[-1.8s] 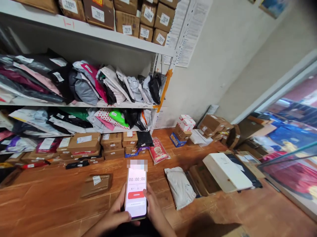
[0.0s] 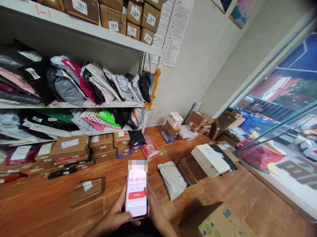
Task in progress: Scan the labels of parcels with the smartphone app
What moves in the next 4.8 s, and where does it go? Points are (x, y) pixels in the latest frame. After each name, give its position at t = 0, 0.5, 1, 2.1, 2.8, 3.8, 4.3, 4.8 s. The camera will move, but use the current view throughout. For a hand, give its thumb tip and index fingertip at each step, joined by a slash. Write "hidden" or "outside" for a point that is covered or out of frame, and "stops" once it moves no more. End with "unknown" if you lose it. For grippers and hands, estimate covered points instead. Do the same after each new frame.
smartphone: (137, 192) (137, 191) (137, 189) (138, 186) (138, 184) (138, 186) stops
left hand: (131, 217)/(125, 181) (130, 218)/(127, 179) (130, 215)/(126, 180) (133, 202)/(130, 174) (131, 197)/(130, 173) (132, 196)/(136, 175) (130, 197)/(131, 176) (129, 197)/(129, 176)
right hand: (145, 187)/(136, 182) (145, 186)/(136, 181) (145, 184)/(136, 180) (142, 183)/(139, 180) (145, 186)/(146, 168) (143, 199)/(138, 180) (149, 191)/(144, 174) (146, 192)/(147, 173)

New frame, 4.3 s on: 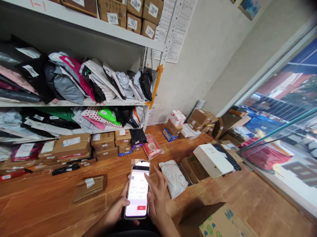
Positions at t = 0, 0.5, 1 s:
right hand: (149, 196)/(144, 177) (146, 197)/(147, 176) (143, 192)/(141, 181)

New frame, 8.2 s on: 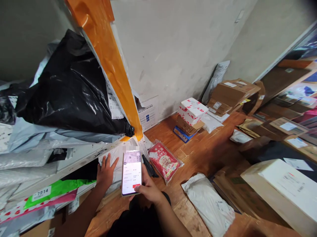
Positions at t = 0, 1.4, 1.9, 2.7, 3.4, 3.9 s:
smartphone: (132, 172) (178, 203) (160, 208) hidden hidden hidden
white plastic mailer parcel: (117, 165) (124, 157) stops
left hand: (106, 170)/(117, 159) (135, 157)/(133, 153) (144, 215)/(157, 196) unknown
right hand: (134, 190)/(134, 163) (186, 217)/(182, 187) (167, 220)/(162, 186) unknown

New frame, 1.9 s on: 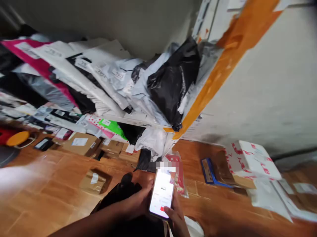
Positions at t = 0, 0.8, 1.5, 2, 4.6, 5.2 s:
smartphone: (162, 192) outside outside hidden (89, 190) (89, 188)
left hand: (154, 183)/(165, 184) outside/(38, 214) outside unknown
right hand: (165, 204)/(170, 183) outside/(24, 224) outside unknown

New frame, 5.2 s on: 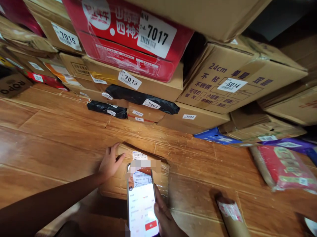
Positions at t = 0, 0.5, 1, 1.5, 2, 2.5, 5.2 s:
smartphone: (142, 204) (144, 205) (144, 211) (152, 214) (162, 213) (168, 202) (181, 193)
left hand: (123, 152)/(119, 143) (123, 153)/(119, 143) (123, 153)/(118, 143) (124, 155)/(120, 144) (127, 167)/(134, 164) (137, 158)/(138, 152) (136, 163)/(137, 155)
right hand: (156, 204)/(146, 183) (157, 209)/(145, 182) outside/(145, 189) outside/(150, 196) outside/(162, 197) (173, 219)/(168, 188) (176, 188)/(187, 192)

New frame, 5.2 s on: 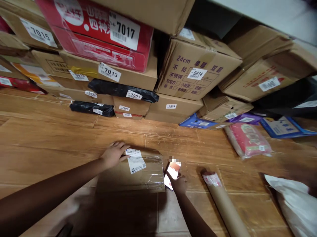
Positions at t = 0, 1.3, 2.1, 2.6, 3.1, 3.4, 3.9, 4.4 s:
smartphone: (172, 174) (154, 161) (159, 179) (147, 192) (137, 194) (136, 198) (136, 200) (136, 201)
left hand: (127, 154)/(128, 147) (120, 170)/(131, 159) (117, 166)/(126, 157) (120, 167)/(126, 157) (122, 168)/(126, 159) stops
right hand: (167, 171)/(177, 173) (149, 167)/(152, 155) (165, 187)/(155, 168) (162, 196)/(150, 175) (138, 198)/(137, 179) (134, 222)/(136, 179) (135, 228)/(137, 178) (133, 230)/(137, 179)

